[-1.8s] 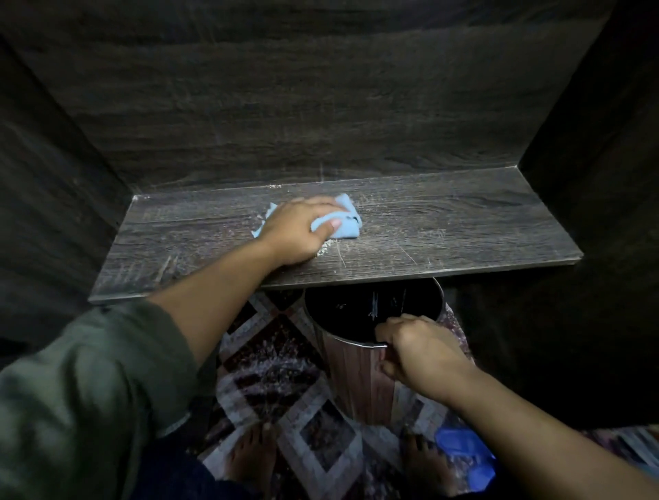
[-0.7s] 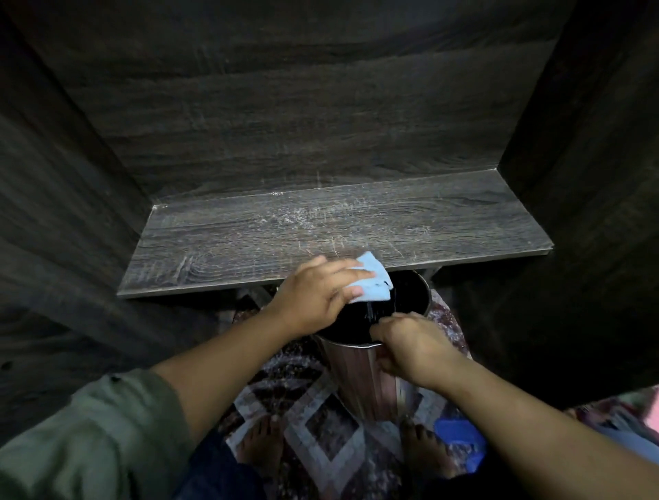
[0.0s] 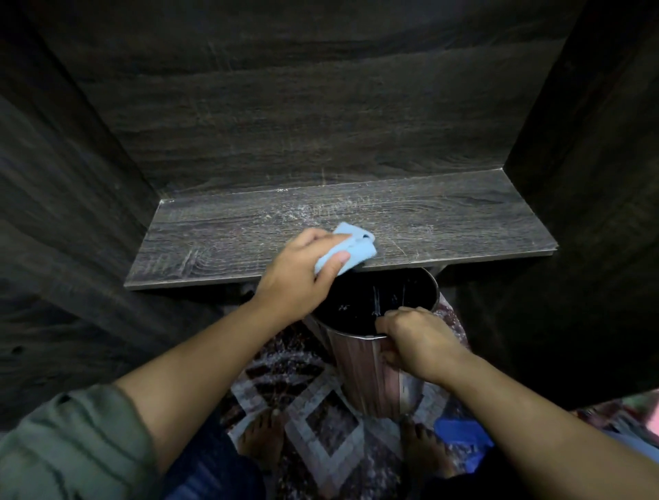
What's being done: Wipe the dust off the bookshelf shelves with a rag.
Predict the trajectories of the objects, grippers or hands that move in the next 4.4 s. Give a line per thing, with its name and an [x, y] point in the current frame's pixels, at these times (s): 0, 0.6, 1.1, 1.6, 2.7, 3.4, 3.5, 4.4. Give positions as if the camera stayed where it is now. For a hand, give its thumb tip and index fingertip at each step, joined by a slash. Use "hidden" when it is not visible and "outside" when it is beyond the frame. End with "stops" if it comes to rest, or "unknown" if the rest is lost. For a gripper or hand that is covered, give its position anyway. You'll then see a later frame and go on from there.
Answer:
light blue rag: [336, 250] [292, 211] [258, 180] [257, 191] [167, 205] [160, 200] [166, 205] [161, 230]
wood-patterned waste bin: [375, 338] [342, 321] [329, 318] [331, 322] [311, 320] [307, 323] [310, 323] [313, 323]
left hand: [342, 252]/[345, 234] [311, 228]/[302, 199] [290, 203]/[279, 173] [298, 190]/[281, 185] [190, 206]/[169, 188] [184, 198]/[168, 185] [194, 202]/[168, 191] [186, 229]/[167, 210]
right hand: [382, 348]/[377, 330] [347, 327]/[343, 311] [339, 325]/[339, 316] [338, 326]/[338, 313] [320, 325]/[320, 311] [317, 327]/[315, 315] stops

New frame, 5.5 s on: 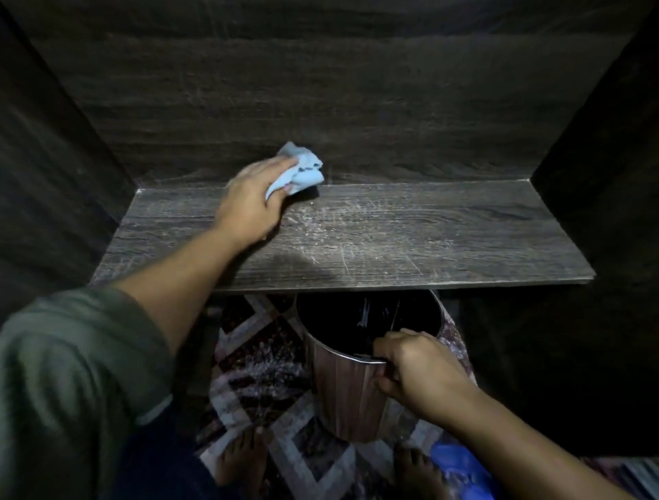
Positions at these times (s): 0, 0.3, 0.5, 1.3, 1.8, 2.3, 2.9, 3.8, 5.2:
light blue rag: [288, 175] [305, 210] [332, 242] [345, 238] [368, 175] [384, 248] [345, 287] [163, 229] [131, 193]
wood-patterned waste bin: [364, 361] [371, 360] [366, 362] [392, 368] [400, 369] [401, 373] [381, 379] [310, 371] [305, 362]
left hand: [291, 187]/[294, 163] [314, 218]/[318, 195] [338, 258]/[349, 235] [355, 255]/[363, 231] [375, 191]/[375, 163] [396, 258]/[396, 240] [355, 294]/[356, 275] [194, 243]/[170, 208] [144, 191]/[139, 166]
right hand: [373, 373]/[371, 356] [381, 374]/[378, 359] [387, 388]/[385, 372] [411, 391]/[414, 377] [418, 388]/[418, 372] [417, 384]/[411, 367] [392, 390]/[385, 367] [322, 373]/[318, 354] [314, 366]/[313, 348]

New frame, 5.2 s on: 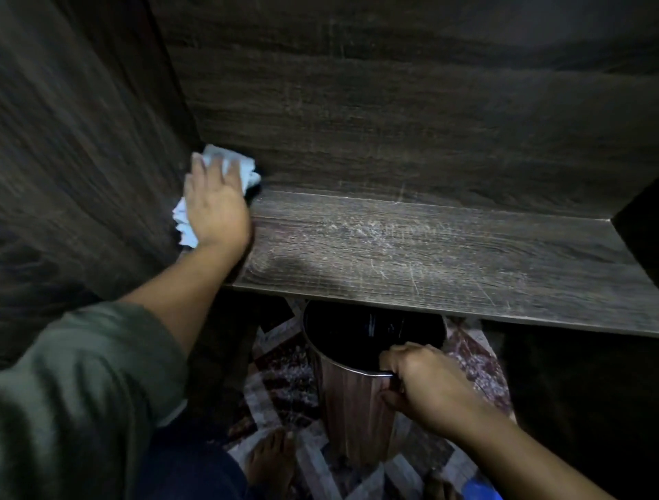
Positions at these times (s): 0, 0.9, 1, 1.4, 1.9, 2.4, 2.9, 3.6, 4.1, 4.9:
light blue rag: [218, 189] [267, 202] [223, 205] [292, 224] [218, 230] [319, 199] [382, 257] [415, 261] [413, 266] [392, 266]
wood-patterned waste bin: [368, 375] [386, 375] [387, 374] [386, 375] [395, 380] [402, 380] [424, 393] [427, 404] [416, 397] [397, 386]
left hand: [231, 188]/[229, 164] [273, 183]/[264, 172] [248, 188]/[227, 179] [301, 228]/[305, 195] [245, 232]/[225, 212] [324, 204]/[326, 179] [384, 271]/[389, 247] [412, 286]/[413, 246] [397, 283]/[426, 232] [371, 392]/[380, 374]
right hand: [378, 381]/[376, 362] [392, 386]/[392, 365] [395, 388]/[393, 366] [394, 386]/[391, 363] [398, 390]/[399, 365] [410, 387]/[407, 367] [433, 401]/[428, 381] [437, 412]/[428, 384] [430, 409]/[420, 382] [422, 398]/[421, 388]

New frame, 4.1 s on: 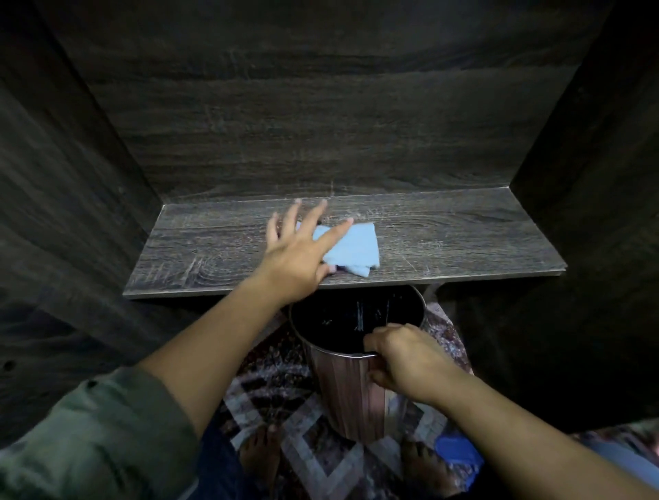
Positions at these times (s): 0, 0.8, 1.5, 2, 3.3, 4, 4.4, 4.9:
light blue rag: [341, 247] [321, 250] [322, 264] [448, 213] [402, 201] [350, 186] [341, 205] [367, 193]
wood-patterned waste bin: [357, 358] [339, 351] [330, 366] [355, 359] [393, 343] [335, 348] [323, 353] [325, 354]
left hand: [330, 264]/[346, 216] [319, 361]/[325, 344] [303, 367]/[316, 349] [333, 358]/[346, 342] [367, 348]/[376, 331] [320, 347]/[328, 332] [310, 345]/[319, 330] [311, 339]/[321, 332]
right hand: [369, 365]/[360, 345] [359, 356]/[358, 348] [340, 278]/[319, 258] [432, 227]/[446, 203] [397, 219]/[391, 197] [355, 173]/[355, 164] [332, 198]/[343, 192] [376, 182]/[356, 180]

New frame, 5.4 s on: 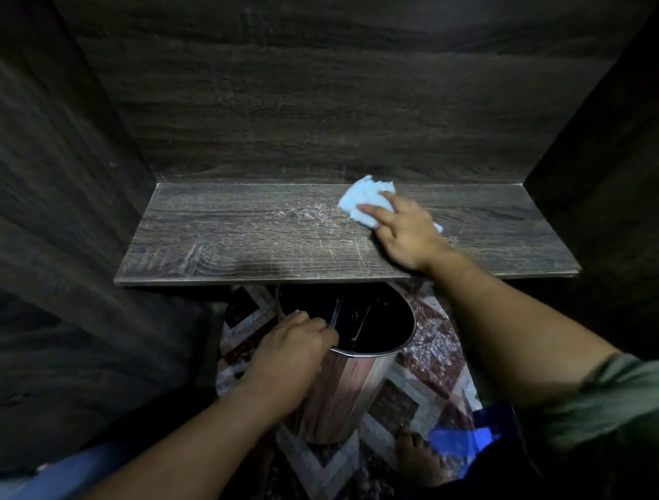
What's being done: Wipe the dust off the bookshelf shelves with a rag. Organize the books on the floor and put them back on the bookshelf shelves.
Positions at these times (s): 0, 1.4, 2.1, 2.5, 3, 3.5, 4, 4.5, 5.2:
light blue rag: [377, 204] [403, 282] [417, 262] [412, 247] [409, 290] [568, 249] hidden outside hidden
wood-patterned waste bin: [346, 357] [364, 365] [362, 360] [361, 330] [388, 322] stops
left hand: [306, 397]/[322, 371] [316, 409]/[338, 373] [328, 413]/[339, 383] [320, 369]/[332, 350] [393, 321]/[379, 272] [541, 282]/[546, 249] unknown
right hand: [376, 224]/[362, 207] [419, 299]/[393, 285] [434, 297]/[410, 267] [430, 283]/[414, 232] [441, 296]/[417, 274] outside/[582, 214] unknown

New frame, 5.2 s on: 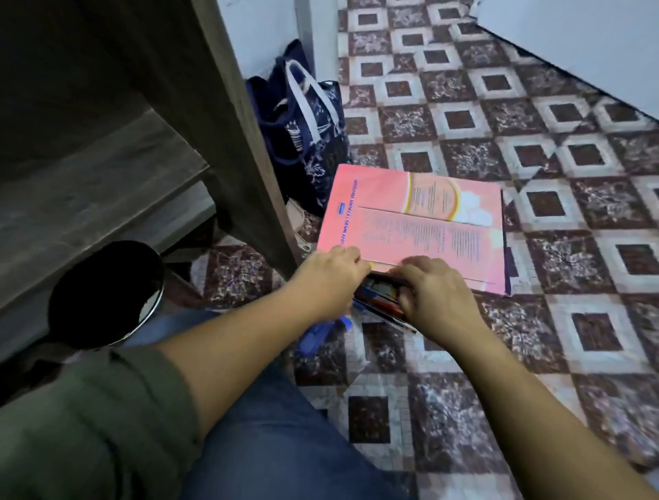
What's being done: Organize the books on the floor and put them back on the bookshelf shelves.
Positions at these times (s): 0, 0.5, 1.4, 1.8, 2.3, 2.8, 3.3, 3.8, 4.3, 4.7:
stack of pink and purple books: [417, 227] [414, 223] [429, 212] [489, 302] [286, 301] outside outside [23, 253] stops
left hand: [349, 287]/[362, 264] [344, 258]/[380, 225] [366, 222]/[383, 210] [379, 263]/[433, 231] [133, 341]/[193, 286] outside outside outside [0, 331]/outside [311, 292]/[320, 262]
right hand: [405, 301]/[396, 279] [428, 283]/[412, 235] [437, 230]/[433, 215] [469, 313]/[475, 263] [246, 345]/[220, 287] outside outside [23, 272]/outside [80, 280]/[56, 247] [360, 290]/[358, 272]

